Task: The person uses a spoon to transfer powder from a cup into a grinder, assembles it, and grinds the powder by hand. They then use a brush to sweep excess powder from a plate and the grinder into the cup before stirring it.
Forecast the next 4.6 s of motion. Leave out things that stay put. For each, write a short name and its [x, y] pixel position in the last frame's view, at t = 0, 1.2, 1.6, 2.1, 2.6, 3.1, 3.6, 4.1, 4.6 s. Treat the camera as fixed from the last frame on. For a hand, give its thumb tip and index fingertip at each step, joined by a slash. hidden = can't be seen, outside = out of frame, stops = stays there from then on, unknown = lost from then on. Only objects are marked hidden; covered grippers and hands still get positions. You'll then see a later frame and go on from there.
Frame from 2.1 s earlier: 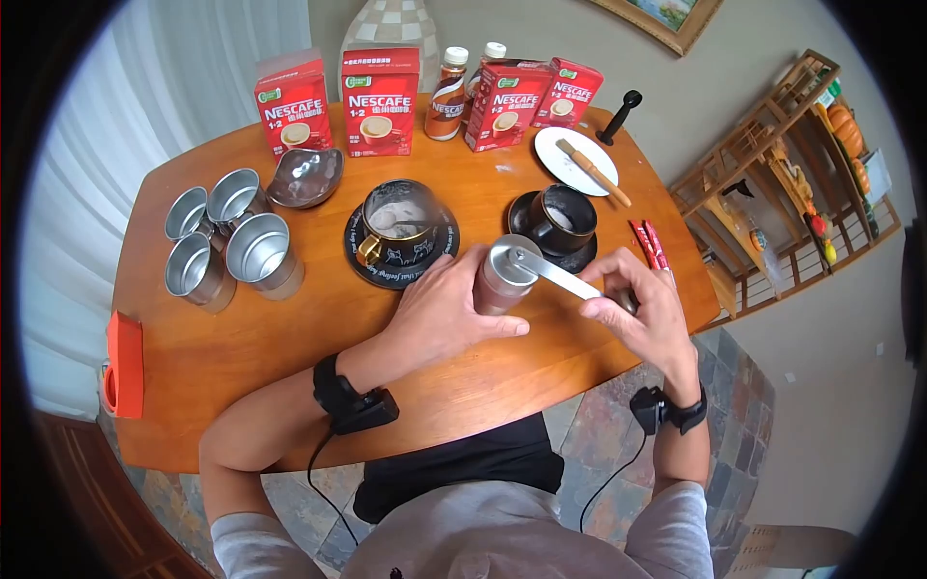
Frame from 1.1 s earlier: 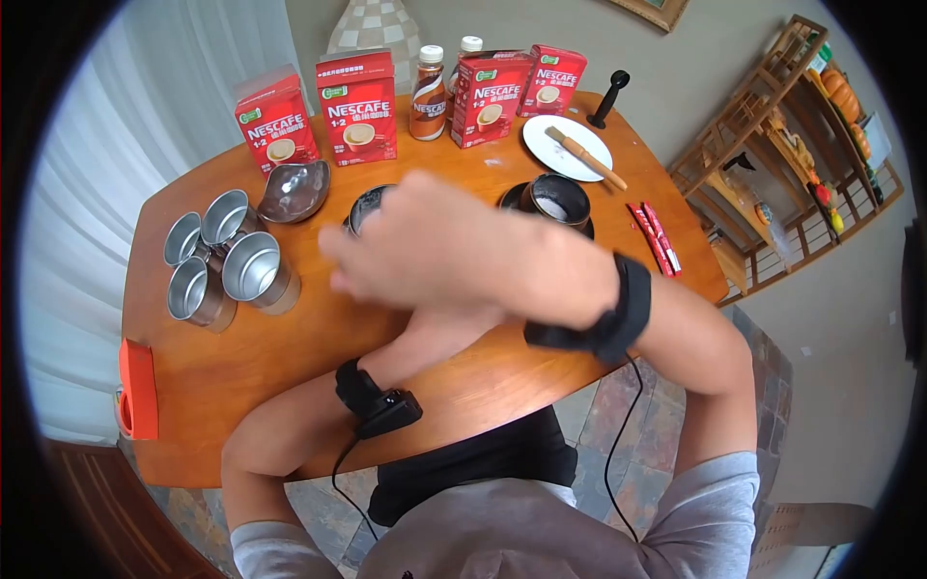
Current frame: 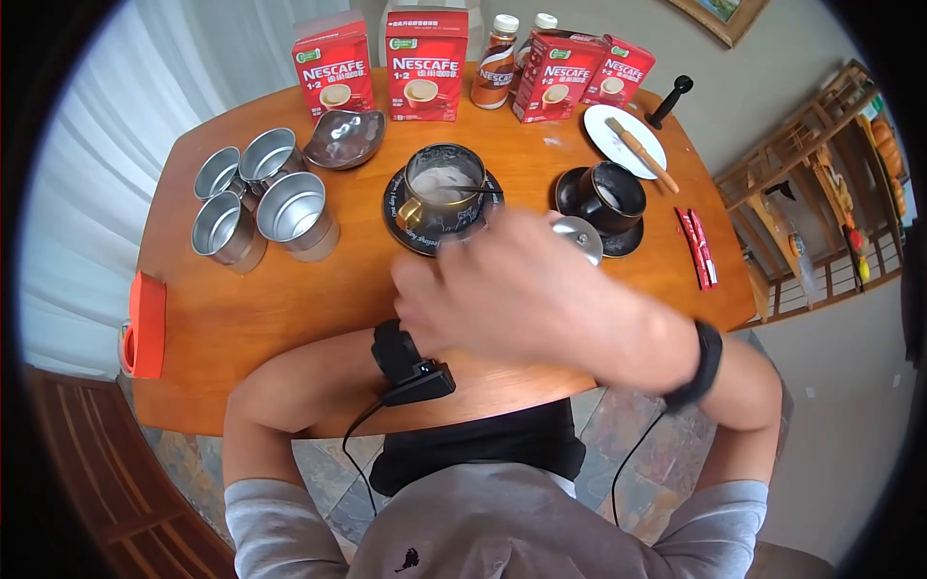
steel hand-crank coffee grinder: [574, 243] [570, 253] [573, 252] [559, 264] [572, 251] [580, 237] [568, 248] stops
left hand: [593, 267]/[578, 241] [584, 293]/[576, 246] [584, 289]/[578, 246] [584, 289]/[575, 238] [584, 289]/[576, 247] [586, 283]/[581, 246] [583, 288]/[573, 244] stops
right hand: [428, 310]/[458, 275] [492, 142]/[511, 124] [645, 289]/[665, 292] [420, 201]/[458, 170] [645, 260]/[669, 257] [414, 302]/[454, 261] [624, 196]/[641, 187] [543, 388]/[551, 361] [540, 138]/[546, 125]

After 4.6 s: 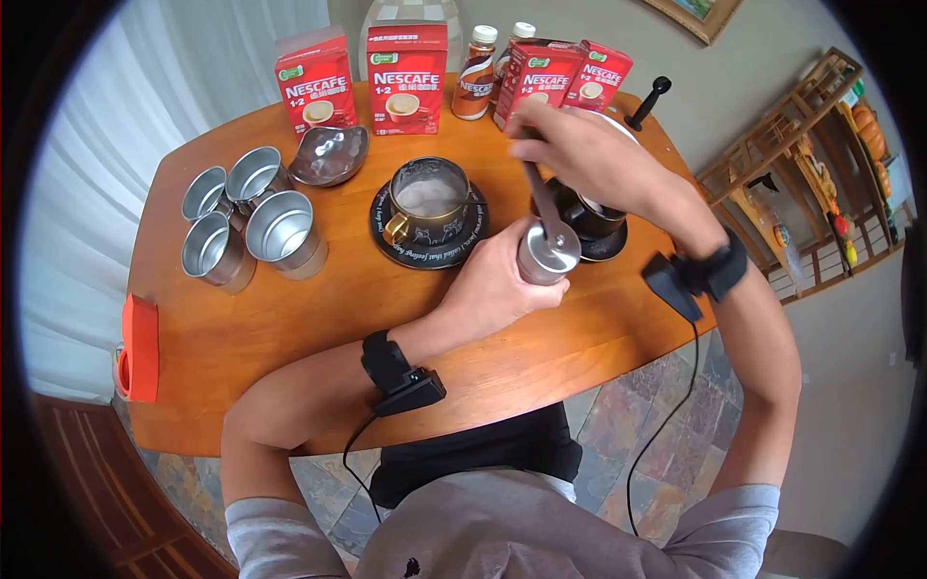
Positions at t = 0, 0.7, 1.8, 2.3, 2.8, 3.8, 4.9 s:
right hand: [521, 149]/[526, 135] [496, 375]/[501, 346] [544, 403]/[551, 366] [490, 155]/[501, 140] [648, 290]/[660, 270] [505, 147]/[520, 133] [541, 155]/[551, 141]

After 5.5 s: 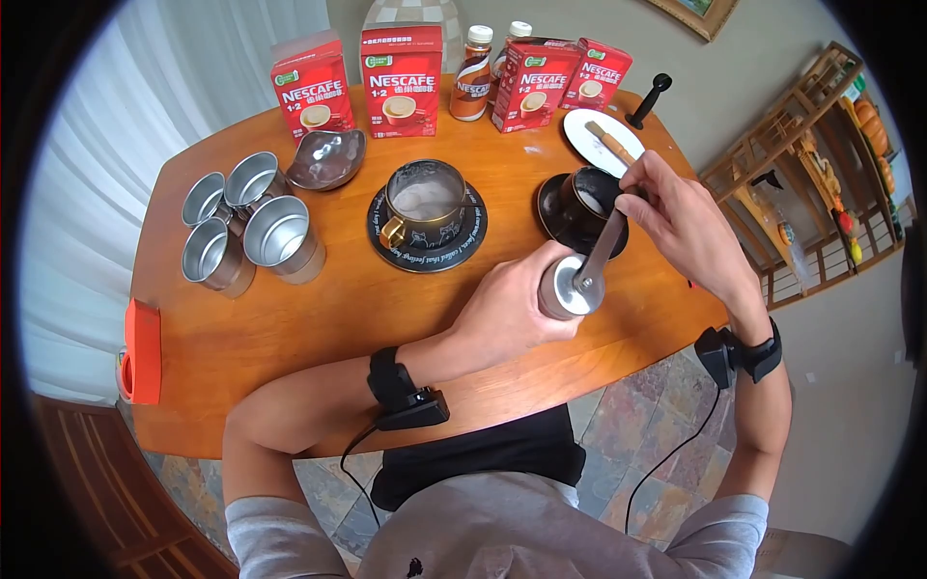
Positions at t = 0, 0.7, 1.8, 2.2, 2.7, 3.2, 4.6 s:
steel hand-crank coffee grinder: [571, 287] [551, 267] [549, 268] [549, 267] [551, 257] [550, 267] [558, 275]
left hand: [581, 318]/[571, 271] [571, 303]/[555, 261] [567, 303]/[553, 258] [568, 302]/[554, 258] [564, 300]/[555, 261] [568, 301]/[553, 259] [572, 306]/[560, 262]
right hand: [622, 199]/[632, 186] [611, 194]/[623, 186] [480, 165]/[491, 148] [647, 277]/[660, 258] [443, 358]/[448, 320] [604, 192]/[616, 181] [617, 201]/[628, 192]

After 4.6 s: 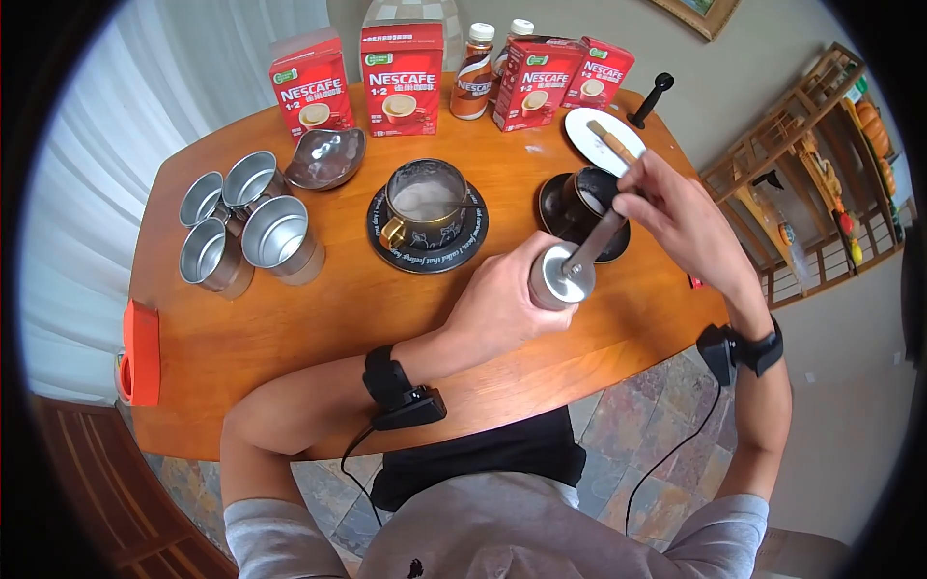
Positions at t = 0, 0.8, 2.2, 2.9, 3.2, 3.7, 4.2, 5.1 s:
steel hand-crank coffee grinder: [561, 276] [551, 269] [560, 276] [555, 275] [555, 274] [539, 257] stops
left hand: [574, 308]/[562, 264] [570, 301]/[556, 266] [577, 311]/[561, 271] [574, 310]/[562, 269] [575, 309]/[560, 271] [561, 288]/[544, 255] stops
right hand: [620, 202]/[631, 193] [566, 420]/[577, 392] [560, 166]/[569, 147] [655, 336]/[667, 313] [596, 423]/[612, 396] [555, 410]/[564, 381] [587, 399]/[593, 376] [633, 255]/[644, 244]

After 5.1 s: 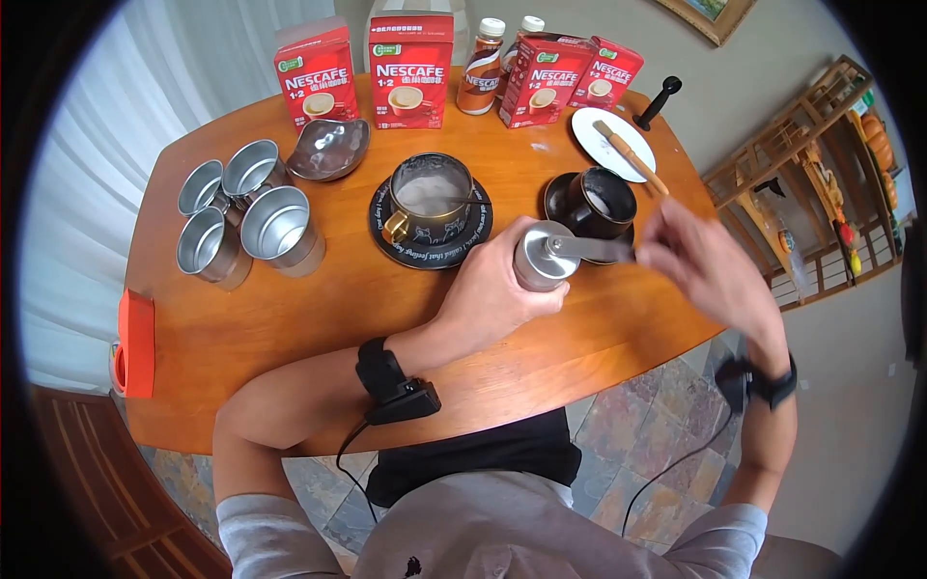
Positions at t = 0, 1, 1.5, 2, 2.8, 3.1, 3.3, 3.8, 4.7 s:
right hand: [640, 258]/[651, 247] [644, 285]/[656, 272] [411, 262]/[429, 222] [641, 282]/[656, 267] [518, 144]/[534, 131] [640, 254]/[649, 236] [622, 370]/[636, 344] [406, 239]/[427, 210] [506, 403]/[507, 364]

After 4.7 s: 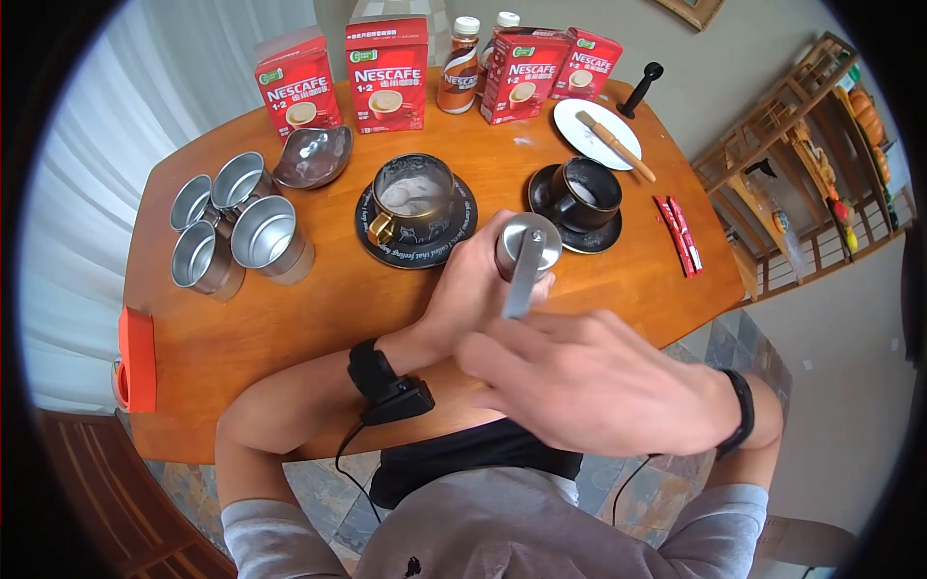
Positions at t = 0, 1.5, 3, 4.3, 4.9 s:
right hand: [492, 396]/[489, 356] [505, 140]/[518, 123] [622, 316]/[637, 295] [611, 355]/[623, 332] [412, 178]/[428, 152]

